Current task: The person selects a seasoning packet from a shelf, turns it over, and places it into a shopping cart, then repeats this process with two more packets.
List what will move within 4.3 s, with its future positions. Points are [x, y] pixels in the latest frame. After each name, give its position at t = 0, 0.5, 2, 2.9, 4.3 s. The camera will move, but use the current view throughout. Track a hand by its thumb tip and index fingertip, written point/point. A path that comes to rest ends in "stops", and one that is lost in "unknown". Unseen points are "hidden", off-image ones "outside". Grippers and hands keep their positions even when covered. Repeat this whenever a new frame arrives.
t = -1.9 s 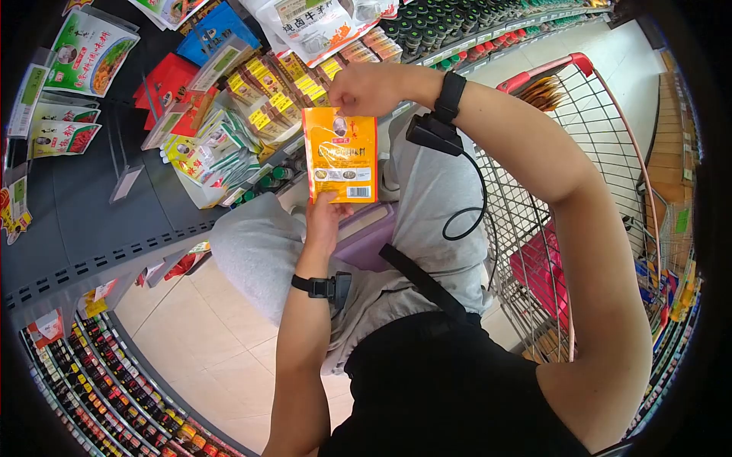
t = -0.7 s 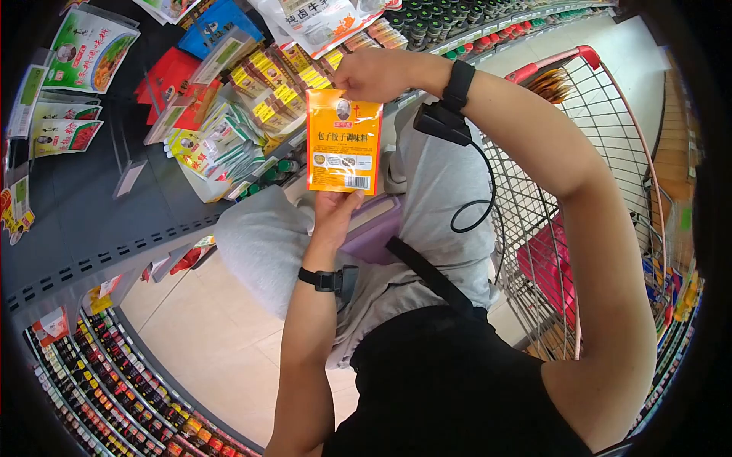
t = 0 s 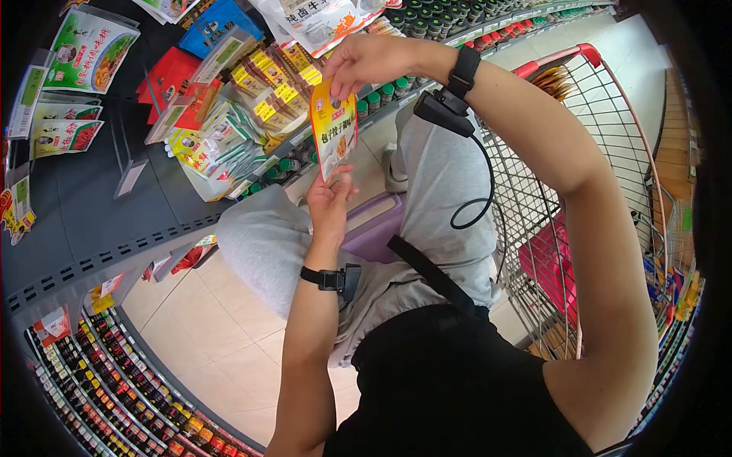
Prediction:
orange seasoning packet: [335, 130] [352, 132] outside [573, 117] [546, 91]
left hand: [339, 172]/[341, 160] [325, 172]/[344, 176] [282, 200]/[326, 187] [322, 183]/[346, 191] [345, 184]/[361, 190]
right hand: [336, 83]/[332, 88] [347, 87]/[362, 83] outside/[438, 1] [597, 116]/[594, 117] [569, 102]/[570, 93]

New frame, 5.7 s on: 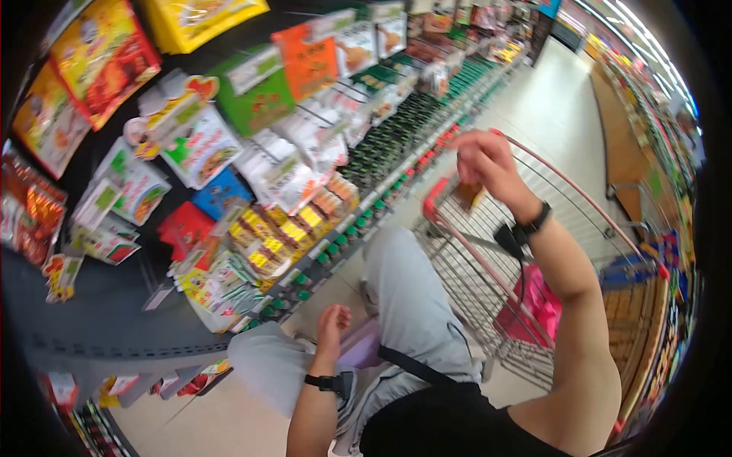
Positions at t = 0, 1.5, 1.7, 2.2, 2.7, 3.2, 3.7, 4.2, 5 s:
orange seasoning packet: [50, 119] [50, 119] [50, 119] [49, 114] [39, 133] [101, 239] [288, 287] [278, 278] [297, 272]
left hand: [335, 306]/[345, 309] [28, 166]/[37, 165] [48, 141]/[50, 150] [62, 132]/[50, 147] [35, 150]/[40, 143] [104, 286]/[88, 258] [280, 307]/[287, 281] [305, 294]/[290, 284] [310, 291]/[303, 282]
right hand: [471, 161]/[453, 152] [324, 255]/[317, 247] [330, 250]/[323, 242] [327, 251]/[319, 242] [327, 250]/[325, 243] [315, 238]/[316, 239] [305, 242]/[320, 256] [322, 311]/[295, 293] [302, 253]/[304, 237]

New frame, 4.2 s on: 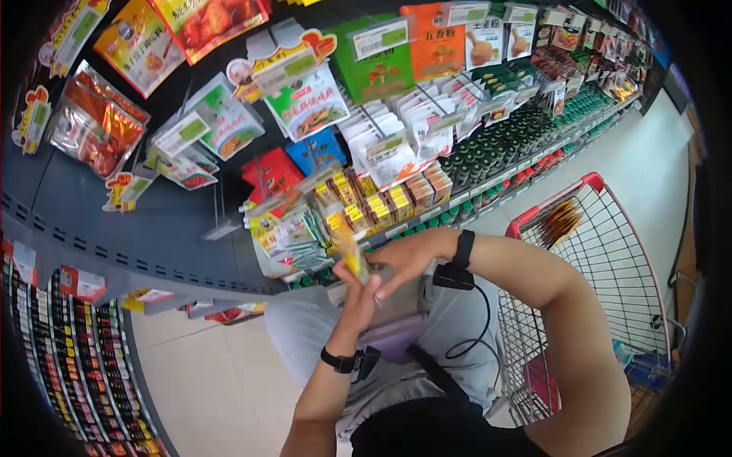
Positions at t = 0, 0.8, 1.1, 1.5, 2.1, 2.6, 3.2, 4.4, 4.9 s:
orange seasoning packet: [350, 251] [370, 250] [384, 261] [389, 251] [385, 251] [387, 255] [383, 258] [380, 250] [390, 262]
left hand: [370, 275]/[359, 260] [375, 271]/[371, 260] [390, 282]/[386, 268] [381, 274]/[382, 267] [377, 273]/[371, 263] [374, 272]/[366, 261] [374, 273]/[370, 262] [357, 272]/[359, 258] [381, 281]/[377, 266]
right hand: [381, 299]/[360, 271] [382, 234]/[389, 218] [390, 233]/[387, 219] [400, 223]/[395, 216] [402, 223]/[405, 219] [403, 228]/[408, 225] [394, 229]/[394, 227] [397, 223]/[391, 219] [399, 233]/[399, 229]

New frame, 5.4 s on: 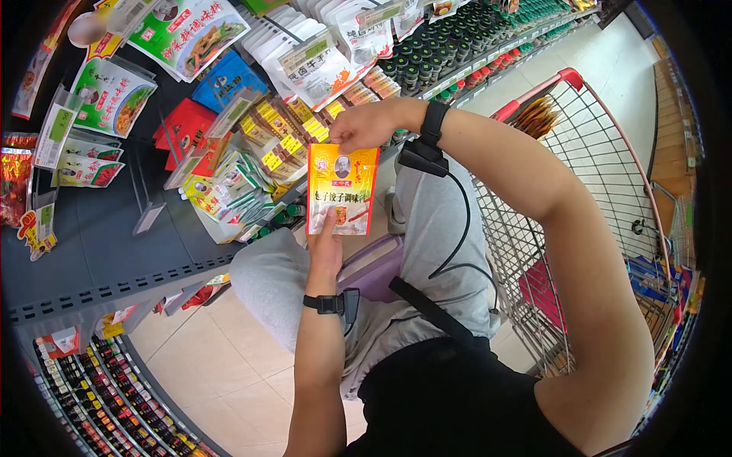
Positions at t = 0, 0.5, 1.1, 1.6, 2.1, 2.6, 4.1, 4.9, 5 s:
orange seasoning packet: [342, 190] [341, 194] [340, 183] [340, 179] [343, 180] [337, 179] [452, 89] [556, 141] [556, 142]
left hand: [331, 211]/[325, 197] [333, 214]/[325, 199] [319, 207]/[339, 205] [301, 211]/[338, 200] [305, 211]/[341, 201] [314, 210]/[334, 196] [313, 224]/[321, 230] [343, 218]/[348, 224] [342, 218]/[347, 224]
right hand: [342, 154]/[350, 148] [346, 156]/[347, 153] [344, 152]/[360, 153] [338, 148]/[358, 148] [340, 148]/[357, 151] [331, 148]/[350, 152] [499, 30]/[485, 35] [573, 125]/[571, 130] [570, 125]/[567, 129]

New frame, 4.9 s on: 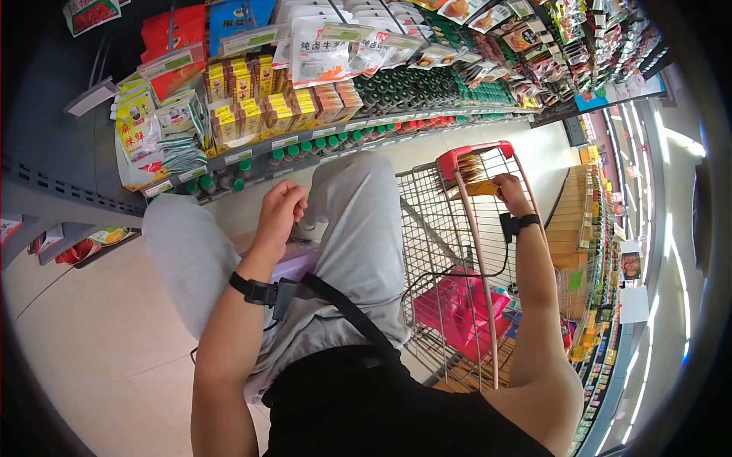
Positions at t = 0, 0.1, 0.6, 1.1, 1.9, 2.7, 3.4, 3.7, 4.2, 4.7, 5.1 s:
orange seasoning packet: [478, 189] [476, 190] [473, 188] [468, 191] [466, 182] [463, 176] stops
left hand: [301, 188]/[304, 196] [299, 189]/[301, 197] [297, 191]/[298, 197] [304, 191]/[304, 201] [304, 193]/[303, 201] [300, 194]/[300, 203] [313, 200]/[313, 208] [313, 200]/[312, 207] [312, 204]/[313, 209] [186, 144]/[226, 117] unknown
right hand: [497, 180]/[494, 182] [492, 180]/[489, 183] [485, 182]/[481, 182] [482, 183]/[479, 184] [479, 181]/[477, 180] [470, 184]/[480, 189] [470, 177]/[463, 180] [452, 203]/[455, 194] [524, 128]/[524, 140] [341, 111]/[355, 115] [357, 140]/[327, 119]

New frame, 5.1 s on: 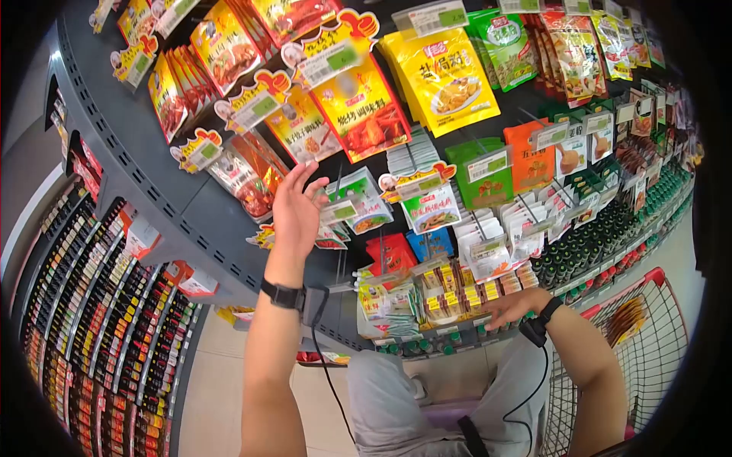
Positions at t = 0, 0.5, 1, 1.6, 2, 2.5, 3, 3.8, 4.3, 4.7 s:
orange seasoning packet: [304, 129] [304, 127] [291, 130] [280, 170] [427, 332] [449, 349] [453, 349] [452, 353] [459, 361] [461, 363]
left hand: [290, 177]/[308, 167] [296, 151]/[314, 156] [283, 156]/[283, 155] [272, 218]/[273, 201] [409, 353]/[411, 345] [424, 368]/[416, 353] [416, 375]/[433, 374] [443, 382]/[447, 370] [451, 382]/[458, 380] [451, 385]/[453, 379]
right hand: [487, 327]/[484, 310] [492, 329]/[491, 314] [492, 326]/[494, 317] [491, 322]/[491, 319] [485, 304]/[476, 320] [470, 333]/[481, 340] [474, 327]/[468, 331] [471, 325]/[462, 318] [467, 347]/[466, 333] [469, 357]/[467, 347]

